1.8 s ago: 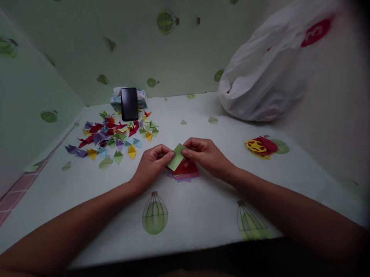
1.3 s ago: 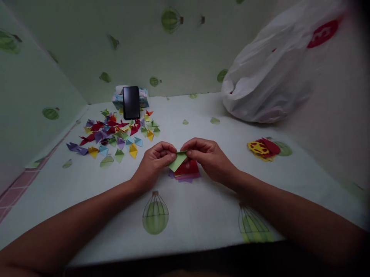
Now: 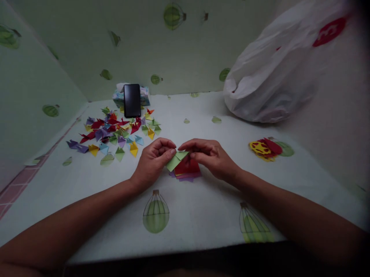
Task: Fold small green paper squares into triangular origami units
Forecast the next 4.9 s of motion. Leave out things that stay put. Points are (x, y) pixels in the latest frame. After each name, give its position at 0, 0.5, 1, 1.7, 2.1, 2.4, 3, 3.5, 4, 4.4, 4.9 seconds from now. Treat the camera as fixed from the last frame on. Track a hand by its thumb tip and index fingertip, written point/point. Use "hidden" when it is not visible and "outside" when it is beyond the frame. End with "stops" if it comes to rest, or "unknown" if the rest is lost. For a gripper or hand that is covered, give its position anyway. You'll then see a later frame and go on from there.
left hand: (177, 151)/(174, 148) (179, 153)/(175, 151) (180, 154)/(174, 151) (182, 153)/(180, 161) (180, 152)/(178, 160) (180, 152)/(178, 159) (182, 155)/(181, 154) (177, 155)/(177, 153) stops
right hand: (189, 155)/(179, 152) (181, 154)/(193, 164) (182, 155)/(194, 167) (186, 147)/(193, 160) (186, 159)/(184, 154) (186, 160)/(183, 155) (185, 155)/(185, 153) (188, 155)/(184, 153) (191, 156)/(183, 157) (189, 157)/(182, 157) (182, 152)/(191, 165)

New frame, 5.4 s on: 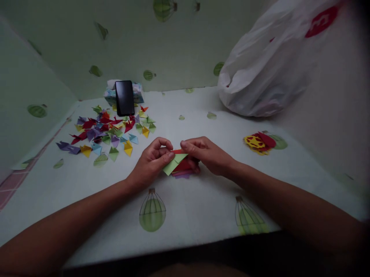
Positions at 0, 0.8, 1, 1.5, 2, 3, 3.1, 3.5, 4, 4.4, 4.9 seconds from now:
small green origami paper: (174, 163) (169, 155) (168, 158) (168, 151) stops
left hand: (176, 153)/(171, 150) (174, 151)/(172, 149) (175, 150)/(174, 151) (176, 153)/(168, 149) (171, 151)/(167, 150) stops
right hand: (177, 148)/(188, 162) (181, 145)/(177, 145) (179, 152)/(179, 154) (179, 149)/(184, 154) (180, 149)/(182, 155) (178, 152)/(180, 159) (178, 152)/(179, 159) (178, 155)/(180, 160) (176, 156)/(177, 159) stops

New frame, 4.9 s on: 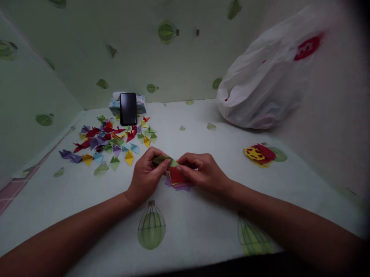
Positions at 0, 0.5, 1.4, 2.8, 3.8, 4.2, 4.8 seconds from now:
small green origami paper: (167, 161) (165, 162) (169, 156) (173, 174) (180, 166) (178, 172) (179, 170)
left hand: (171, 161)/(166, 162) (172, 160)/(165, 162) (168, 159)/(165, 153) (177, 165)/(173, 173) (179, 166)/(175, 172) (176, 165)/(173, 171) (175, 161)/(175, 170)
right hand: (178, 168)/(178, 170) (178, 167)/(182, 174) (183, 161)/(183, 169) (176, 164)/(183, 170) (176, 165)/(182, 168) (181, 166)/(178, 166) (184, 166)/(179, 168)

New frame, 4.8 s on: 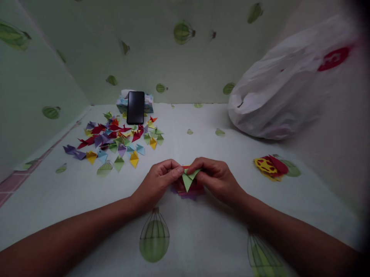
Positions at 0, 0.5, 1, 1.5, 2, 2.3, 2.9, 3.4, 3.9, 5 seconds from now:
small green origami paper: (189, 178) (185, 177) (185, 175) (186, 177) (186, 179) (187, 180) (185, 169) stops
left hand: (185, 167)/(184, 177) (183, 166)/(179, 176) (185, 167)/(182, 176) (186, 167)/(184, 176) (189, 171)/(185, 179) (187, 170)/(184, 180) (184, 165)/(181, 171) (185, 168)/(183, 170) (185, 171)/(178, 163) (188, 171)/(179, 164)
right hand: (194, 174)/(190, 176) (191, 173)/(188, 170) (191, 170)/(189, 172) (190, 166)/(193, 175) (188, 170)/(196, 179) (189, 168)/(198, 178) (186, 169)/(191, 173) (189, 168)/(191, 173) (191, 167)/(194, 173) (189, 171)/(193, 173)

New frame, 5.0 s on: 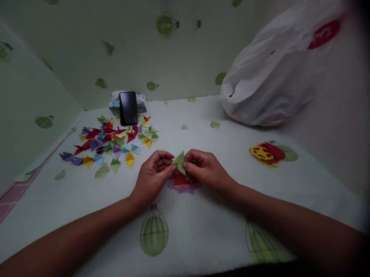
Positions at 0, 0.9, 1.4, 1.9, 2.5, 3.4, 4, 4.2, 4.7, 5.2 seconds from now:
small green origami paper: (180, 162) (181, 163) (181, 168) (180, 169) (182, 171) (176, 172) (179, 181) stops
left hand: (180, 166)/(172, 160) (178, 164)/(174, 162) (180, 168)/(176, 163) (177, 167)/(173, 161) (179, 169)/(177, 166) (175, 165)/(175, 162) (184, 170)/(181, 174) (182, 169)/(179, 178) stops
right hand: (182, 166)/(187, 167) (181, 166)/(187, 168) (183, 166)/(181, 159) (183, 166)/(182, 165) (185, 166)/(183, 164) (180, 162)/(181, 169) (181, 166)/(193, 179) (179, 164)/(191, 179) (177, 168)/(190, 179) (178, 165)/(187, 174)

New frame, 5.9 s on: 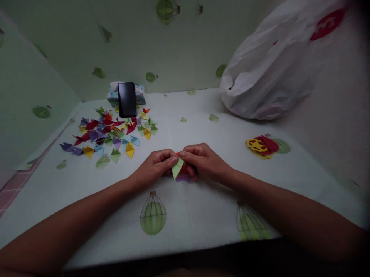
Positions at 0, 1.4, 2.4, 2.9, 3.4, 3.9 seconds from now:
small green origami paper: (177, 168) (177, 156) (180, 159) (180, 155) stops
left hand: (181, 158)/(176, 168) (175, 153)/(169, 147) (177, 156)/(175, 154) (179, 162)/(180, 154) (177, 162)/(172, 170) (176, 163)/(170, 171)
right hand: (177, 153)/(189, 168) (178, 151)/(185, 161) (181, 160)/(182, 161) (185, 162)/(187, 162) (189, 161)/(190, 156) (190, 160)/(188, 153)

